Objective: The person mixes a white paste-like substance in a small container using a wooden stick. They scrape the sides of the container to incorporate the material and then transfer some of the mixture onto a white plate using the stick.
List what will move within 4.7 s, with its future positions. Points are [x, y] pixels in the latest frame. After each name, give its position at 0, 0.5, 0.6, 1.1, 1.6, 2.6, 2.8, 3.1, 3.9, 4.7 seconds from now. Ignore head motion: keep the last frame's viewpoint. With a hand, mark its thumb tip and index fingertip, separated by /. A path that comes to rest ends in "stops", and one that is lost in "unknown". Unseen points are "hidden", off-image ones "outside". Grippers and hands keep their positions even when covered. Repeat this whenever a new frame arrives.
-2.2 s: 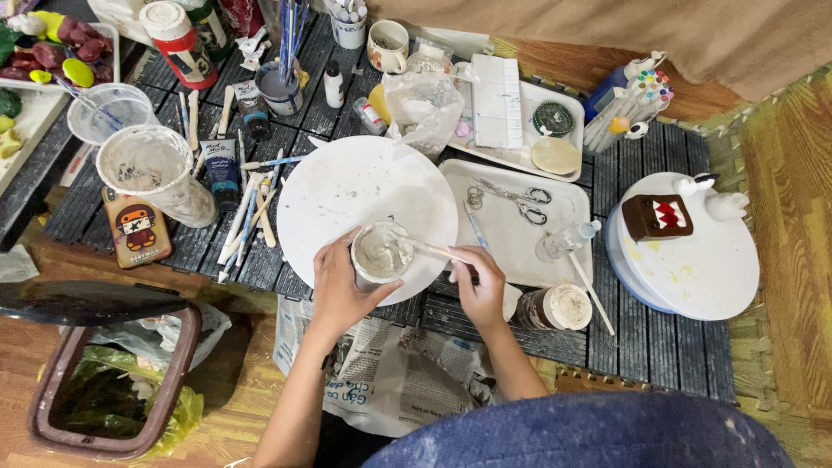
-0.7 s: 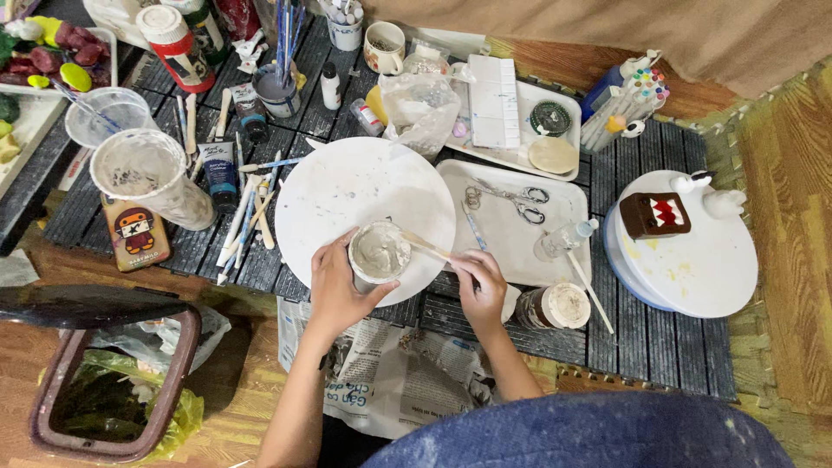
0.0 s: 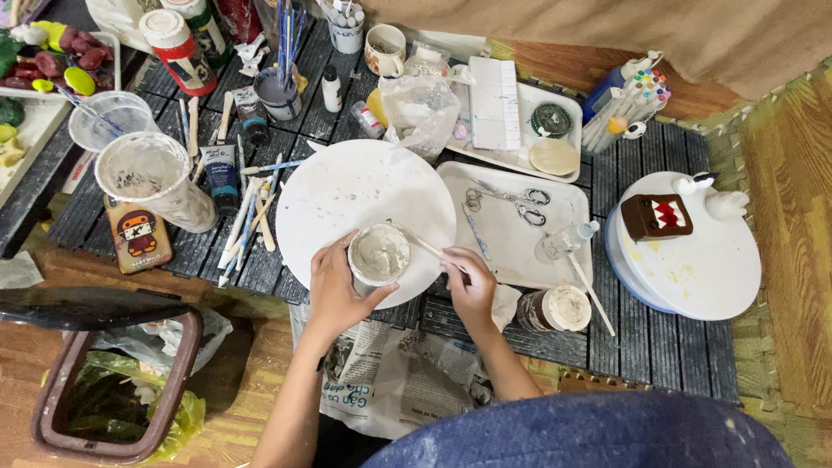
wooden mixing stick: [430, 247] [426, 232] [432, 236] [419, 236] [437, 243] [434, 244] [441, 249] [444, 253] [425, 237] [457, 219]
left hand: [395, 288]/[355, 234] [393, 293]/[356, 232] [392, 295]/[361, 232] [380, 301]/[369, 235] [382, 301]/[367, 236] [378, 300]/[366, 238] [378, 301]/[363, 238] [385, 295]/[350, 238] [390, 286]/[344, 233] [390, 288]/[347, 233]
right hand: [449, 262]/[445, 254] [458, 243]/[454, 236] [462, 248]/[458, 242] [455, 241]/[449, 236] [471, 253]/[466, 247] [470, 253]/[466, 246] [471, 257]/[467, 250] [475, 262]/[471, 256] [461, 250]/[450, 239] [490, 207]/[486, 208]

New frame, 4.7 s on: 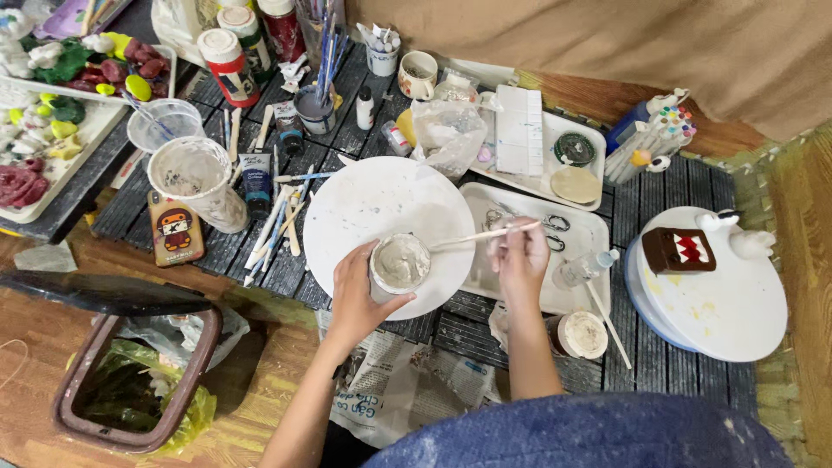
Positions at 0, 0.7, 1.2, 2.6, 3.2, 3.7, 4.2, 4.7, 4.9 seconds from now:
wooden mixing stick: [481, 237] [440, 227] [465, 263] [467, 282] [471, 270] [473, 278] [449, 258] [440, 237] [455, 242]
left hand: [412, 298]/[375, 242] [411, 298]/[375, 244] [413, 296]/[370, 245] [420, 310]/[367, 264] [413, 314]/[379, 246] [410, 309]/[377, 248] [414, 293]/[358, 244] [412, 293]/[357, 244] [412, 290]/[359, 254]
right hand: [514, 227]/[510, 228] [481, 217]/[467, 221] [488, 268]/[486, 269] [498, 307]/[488, 295] [505, 284]/[495, 275] [508, 296]/[495, 288] [477, 266]/[472, 262] [487, 236]/[471, 236] [501, 240]/[485, 240]

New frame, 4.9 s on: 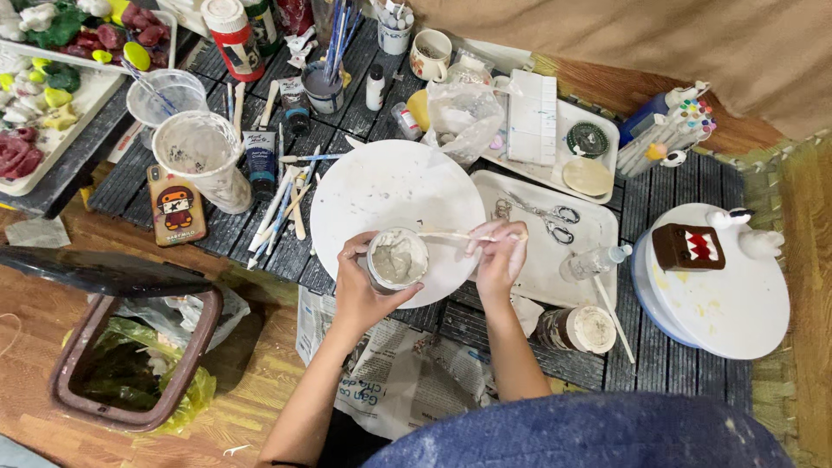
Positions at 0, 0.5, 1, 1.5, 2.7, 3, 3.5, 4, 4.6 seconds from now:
wooden mixing stick: [465, 235] [471, 265] [464, 258] [464, 239] [476, 248] [472, 238] [472, 250] [454, 222] [470, 242]
left hand: [420, 283]/[367, 245] [418, 281]/[365, 249] [420, 282]/[366, 244] [424, 282]/[370, 246] [414, 294]/[360, 241] [414, 292]/[363, 239] [412, 292]/[362, 238] [405, 293]/[368, 236] [405, 290]/[366, 236]
right hand: [514, 236]/[497, 234] [504, 285]/[492, 276] [492, 274]/[483, 264] [511, 245]/[495, 239] [523, 244]/[506, 245] [525, 238]/[505, 236] [516, 250]/[500, 248] [508, 213]/[487, 217] [522, 238]/[498, 238]

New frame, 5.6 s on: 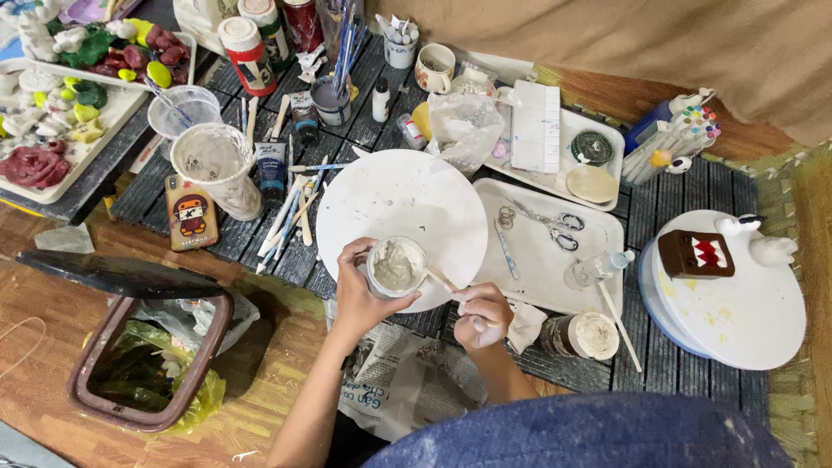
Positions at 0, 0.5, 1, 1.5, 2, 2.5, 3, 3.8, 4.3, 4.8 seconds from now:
wooden mixing stick: [452, 289] [471, 239] [473, 240] [479, 263] [456, 280] [447, 295] [456, 286] [471, 268] [467, 280] [490, 276]
right hand: [478, 320]/[470, 301] [519, 231]/[503, 233] [525, 231]/[504, 233] [535, 260]/[510, 257] [480, 309]/[471, 293] [459, 334]/[457, 317] [470, 317]/[464, 300] [519, 274]/[502, 270] [508, 292]/[500, 287] [523, 289]/[510, 283]

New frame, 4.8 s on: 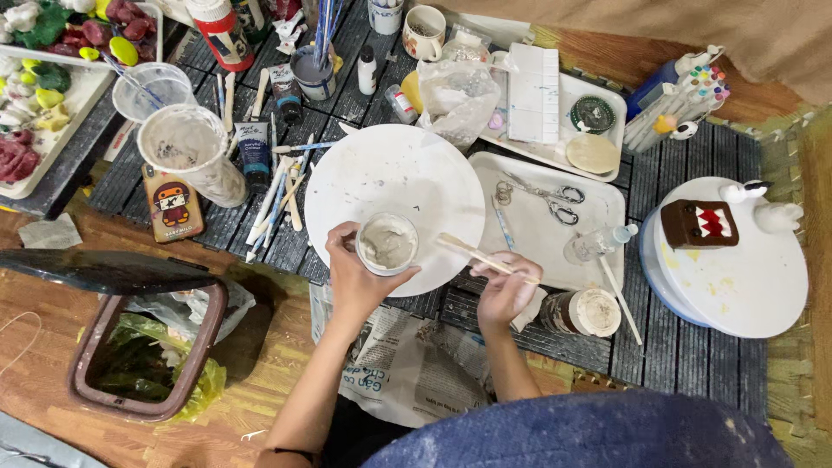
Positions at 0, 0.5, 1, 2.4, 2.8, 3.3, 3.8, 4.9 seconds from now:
wooden mixing stick: [484, 257] [475, 265] [471, 246] [432, 202] [454, 205] [436, 203] [452, 204] [450, 234]
left hand: [414, 266]/[351, 226] [416, 278]/[350, 205] [418, 270]/[343, 212] [412, 270]/[366, 227] [408, 270]/[362, 227] [408, 280]/[373, 232] [408, 282]/[379, 234] [415, 280]/[371, 238]
right hand: [518, 270]/[504, 264] [515, 277]/[500, 274] [513, 252]/[496, 251] [482, 176]/[465, 180] [504, 179]/[483, 185] [481, 183]/[464, 188] [502, 169]/[483, 178] [481, 241]/[470, 233]

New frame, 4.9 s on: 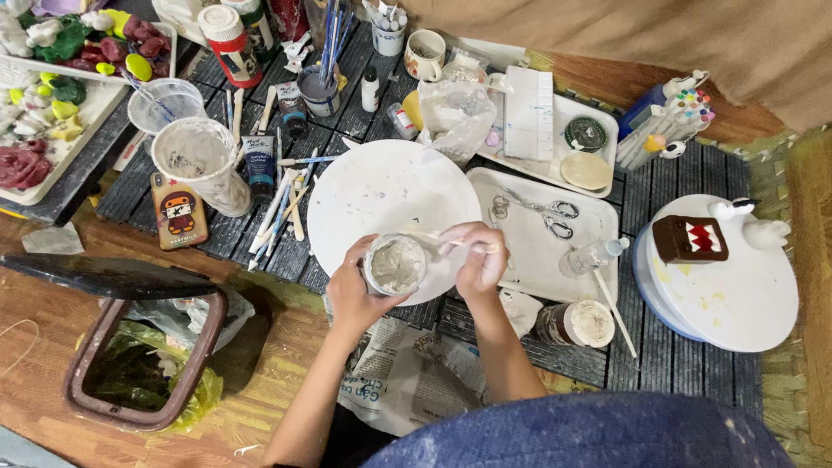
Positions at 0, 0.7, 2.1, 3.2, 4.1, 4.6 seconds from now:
wooden mixing stick: [450, 242] [461, 235] [466, 245] [469, 241] [450, 237] [464, 248]
left hand: [414, 287]/[372, 245] [414, 286]/[375, 244] [397, 305]/[349, 256] [416, 295]/[367, 243] [418, 305]/[367, 253] [419, 303]/[367, 255]
right hand: [479, 248]/[468, 241] [515, 231]/[496, 230] [500, 250]/[492, 246] [510, 230]/[495, 233] [499, 226]/[485, 226] [516, 244]/[502, 243]

